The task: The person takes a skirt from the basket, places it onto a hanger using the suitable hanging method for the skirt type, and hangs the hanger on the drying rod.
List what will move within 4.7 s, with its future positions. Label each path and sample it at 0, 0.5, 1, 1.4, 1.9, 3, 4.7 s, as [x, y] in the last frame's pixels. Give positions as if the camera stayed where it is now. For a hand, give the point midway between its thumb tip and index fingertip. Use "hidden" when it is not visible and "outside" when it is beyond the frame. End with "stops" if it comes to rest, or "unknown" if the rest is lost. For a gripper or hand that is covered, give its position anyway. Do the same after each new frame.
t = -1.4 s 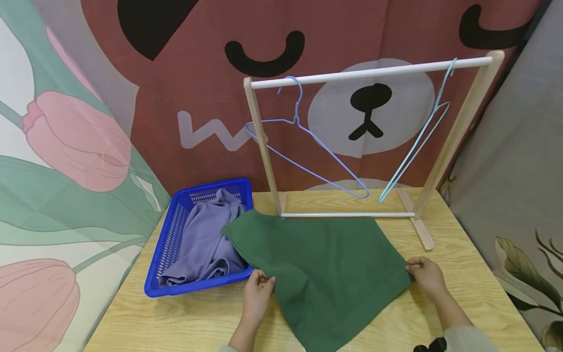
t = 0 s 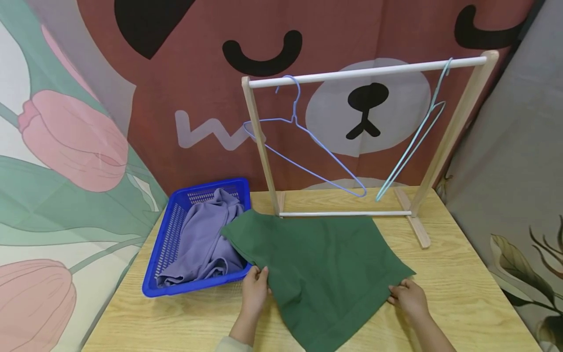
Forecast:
green skirt: [324, 270] [325, 271] [327, 271] [329, 271] [332, 273] [338, 277] [342, 281]
left hand: [268, 272] [267, 272] [271, 280] [267, 277] [267, 287] [258, 289] [286, 257]
right hand: [397, 291] [399, 282] [408, 277] [411, 278] [415, 277] [422, 271] [422, 251]

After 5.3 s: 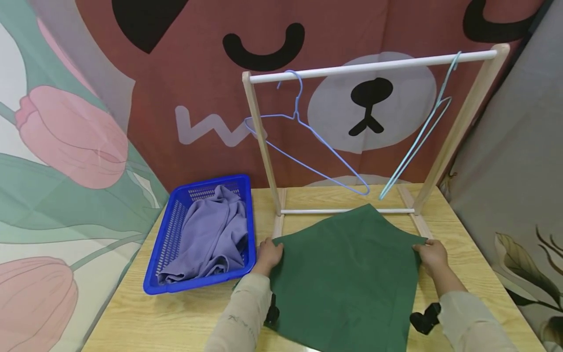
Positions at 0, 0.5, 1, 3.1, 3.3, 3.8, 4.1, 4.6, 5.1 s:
green skirt: [345, 279] [344, 280] [345, 280] [341, 279] [341, 280] [335, 275] stops
left hand: [279, 242] [280, 243] [292, 242] [295, 244] [291, 232] [275, 213] [262, 212] [274, 217] [276, 229]

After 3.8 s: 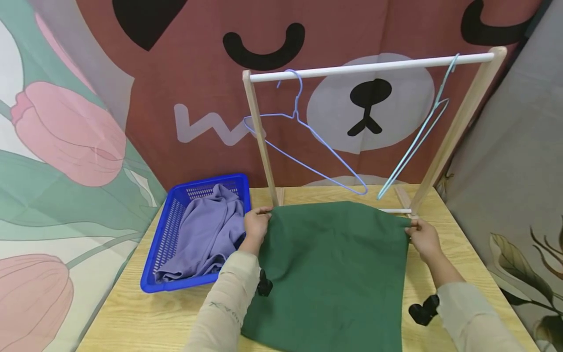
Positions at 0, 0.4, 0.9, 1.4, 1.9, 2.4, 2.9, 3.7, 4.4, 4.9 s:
left hand: [273, 212] [261, 211] [273, 216] [274, 229] [269, 238] [280, 252] [302, 271] [342, 307] [363, 320] [370, 329]
right hand: [410, 227] [407, 217] [399, 222] unknown

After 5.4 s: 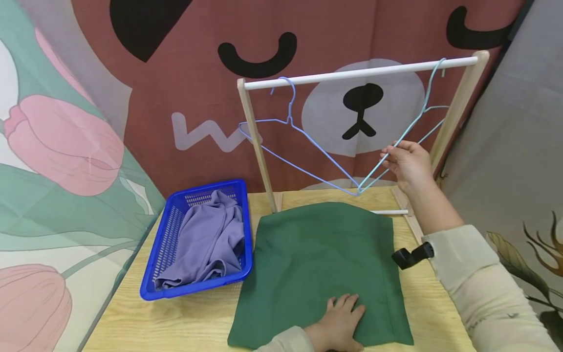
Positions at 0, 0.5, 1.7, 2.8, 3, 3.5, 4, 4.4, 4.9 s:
mint green wire hanger: [410, 133] [412, 128] [419, 133] [421, 161] [418, 174] [419, 198] [417, 222] [416, 237] [411, 253]
left hand: [370, 327] [369, 322] [366, 315] [362, 307] [361, 305] [357, 302] stops
right hand: [393, 144] [398, 138] [413, 145] [421, 177] [421, 191] [422, 215] [421, 239] [419, 252] [415, 267]

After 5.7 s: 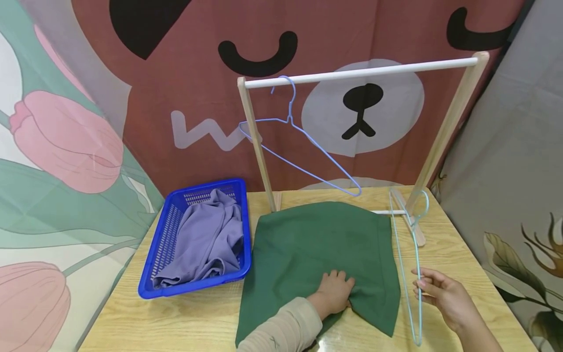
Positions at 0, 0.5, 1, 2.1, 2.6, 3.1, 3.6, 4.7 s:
green skirt: [318, 264] [318, 264] [317, 263] [315, 259] [310, 254] [307, 248] [304, 244] [302, 239]
mint green wire hanger: [412, 261] [411, 268] [410, 270] [409, 275] [409, 278] [412, 276] [410, 276] [401, 274]
left hand: [354, 295] [354, 293] [350, 289] [342, 282] [338, 274] [332, 264] [326, 257] [323, 249]
right hand: [416, 277] [417, 283] [415, 286] [414, 295] [412, 295] [417, 293] [414, 293] [406, 294]

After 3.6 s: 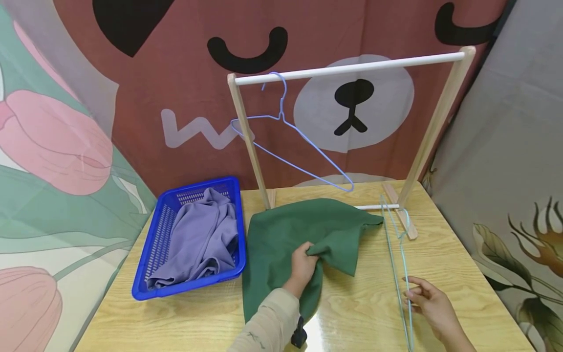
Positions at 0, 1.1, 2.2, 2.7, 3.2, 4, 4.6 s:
green skirt: [299, 241] [297, 236] [304, 248] [307, 254] [311, 257] [313, 262] [314, 264]
mint green wire hanger: [403, 269] [394, 267] [386, 266] [385, 266] [385, 267] [383, 265] [370, 266]
left hand: [321, 253] [317, 246] [331, 266] [337, 275] [342, 279] [345, 291] [347, 296]
right hand: [406, 285] [399, 286] [387, 287] [385, 289] [384, 289] [384, 288] [370, 289]

